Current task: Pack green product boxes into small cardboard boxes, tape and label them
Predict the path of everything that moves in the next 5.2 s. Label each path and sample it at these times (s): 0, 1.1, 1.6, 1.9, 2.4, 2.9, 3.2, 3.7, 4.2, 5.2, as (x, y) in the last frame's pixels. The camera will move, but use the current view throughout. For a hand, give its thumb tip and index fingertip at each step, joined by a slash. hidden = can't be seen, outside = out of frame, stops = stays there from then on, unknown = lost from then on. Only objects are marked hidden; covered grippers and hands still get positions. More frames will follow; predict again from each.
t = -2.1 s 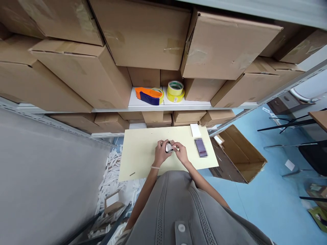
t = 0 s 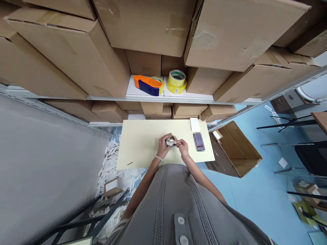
white bottle with silver cap: (170, 142) (171, 143) (174, 145) (175, 146) (176, 141) (176, 142) (178, 140) (187, 134) (185, 141) (180, 128)
green and white product box: (170, 143) (170, 146) (172, 148) (172, 148) (173, 142) (174, 141) (175, 140) (172, 130) (144, 130) (144, 133)
left hand: (170, 146)/(168, 136) (172, 150)/(171, 138) (171, 150)/(172, 138) (172, 150)/(172, 140) (172, 147)/(174, 145) (171, 146)/(173, 147) (169, 145)/(171, 148) (165, 134)/(167, 136) (140, 133)/(142, 134) (184, 127)/(181, 124)
right hand: (177, 142)/(177, 144) (172, 150)/(170, 140) (174, 151)/(171, 141) (174, 152)/(175, 144) (175, 144)/(178, 143) (175, 146)/(176, 141) (177, 145)/(178, 136) (184, 141)/(191, 127) (197, 136)/(197, 132) (202, 124)/(201, 108)

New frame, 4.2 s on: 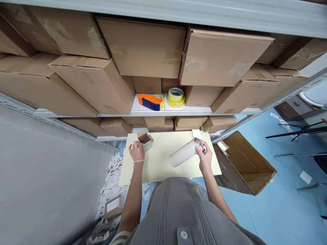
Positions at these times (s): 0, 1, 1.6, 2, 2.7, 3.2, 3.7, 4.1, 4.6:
white bottle with silver cap: (186, 152) (179, 140) (195, 152) (194, 126) (169, 136) (177, 140) (181, 141) (191, 144) (197, 150)
left hand: (143, 146)/(145, 146) (183, 139)/(180, 136) (186, 144)/(198, 156) (171, 121)/(174, 123) (160, 129)/(163, 125) (169, 137)/(176, 139) (167, 135)/(173, 135) (167, 143)/(167, 141) (147, 148)/(149, 146)
right hand: (196, 147)/(197, 143) (199, 135)/(196, 121) (186, 139)/(191, 130) (185, 137)/(181, 138) unknown

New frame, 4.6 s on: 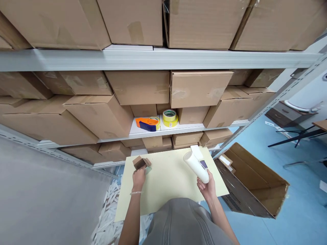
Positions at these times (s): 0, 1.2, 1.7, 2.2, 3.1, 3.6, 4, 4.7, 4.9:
white bottle with silver cap: (196, 167) (182, 165) (172, 167) (167, 171) (172, 170) (171, 171) (173, 171) hidden hidden
green and white product box: (143, 165) (169, 168) (169, 172) (165, 175) (169, 172) (169, 174) (173, 172) stops
left hand: (146, 171)/(149, 169) (168, 175)/(171, 176) (166, 176)/(169, 178) (165, 176)/(168, 178) (164, 175)/(169, 177) (163, 175)/(168, 177) (165, 175)/(170, 175) (171, 173)/(174, 168) (171, 173)/(174, 168)
right hand: (207, 170)/(201, 173) (191, 161)/(196, 167) (172, 170)/(173, 162) (168, 174)/(164, 167) (171, 173)/(169, 169) (170, 174)/(167, 172) (183, 164)/(181, 164) (179, 172)/(178, 165) (185, 169)/(182, 171)

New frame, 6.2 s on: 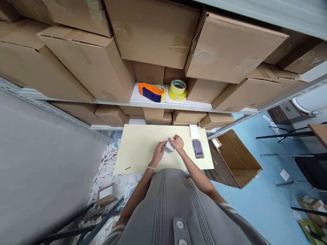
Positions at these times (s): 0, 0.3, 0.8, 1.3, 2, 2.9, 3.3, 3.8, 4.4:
green and white product box: (169, 146) (169, 146) (169, 146) (168, 146) (158, 140) (136, 135) (135, 134) (136, 131) (136, 131)
left hand: (164, 146)/(167, 142) (167, 145)/(167, 143) (166, 144)/(165, 144) (164, 147)/(166, 151) (152, 140)/(156, 141) (130, 137)/(124, 135) (118, 144)/(111, 140) outside unknown
right hand: (170, 139)/(173, 140) (169, 139)/(173, 140) (170, 139)/(172, 141) (166, 149)/(169, 138) (156, 144)/(156, 132) (130, 138)/(130, 127) (127, 140)/(126, 125) (122, 178)/(116, 162) outside

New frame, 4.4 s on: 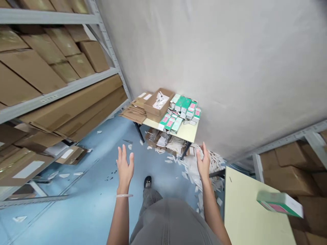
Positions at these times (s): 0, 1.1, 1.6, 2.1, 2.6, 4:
small brown cardboard box with white labels: (142, 99) (142, 99) (142, 99) (142, 98) (145, 90) (178, 160)
right hand: (198, 151)/(204, 143) (136, 95)/(140, 93) (134, 98)/(138, 95) (135, 105)/(137, 99) (137, 95)/(141, 92) (169, 187)/(172, 189)

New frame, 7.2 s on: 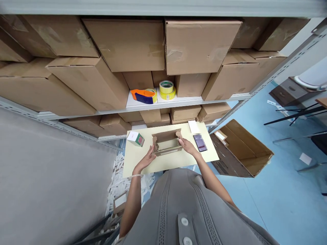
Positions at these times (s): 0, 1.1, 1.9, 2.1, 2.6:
left hand: (156, 154)/(154, 145) (154, 145)/(148, 142) (170, 153)/(169, 144) (169, 155)/(169, 144) (163, 154)/(167, 143)
right hand: (179, 140)/(177, 137) (180, 141)/(176, 131) (175, 139)/(173, 137) (157, 115)/(153, 112) (143, 100)/(146, 96)

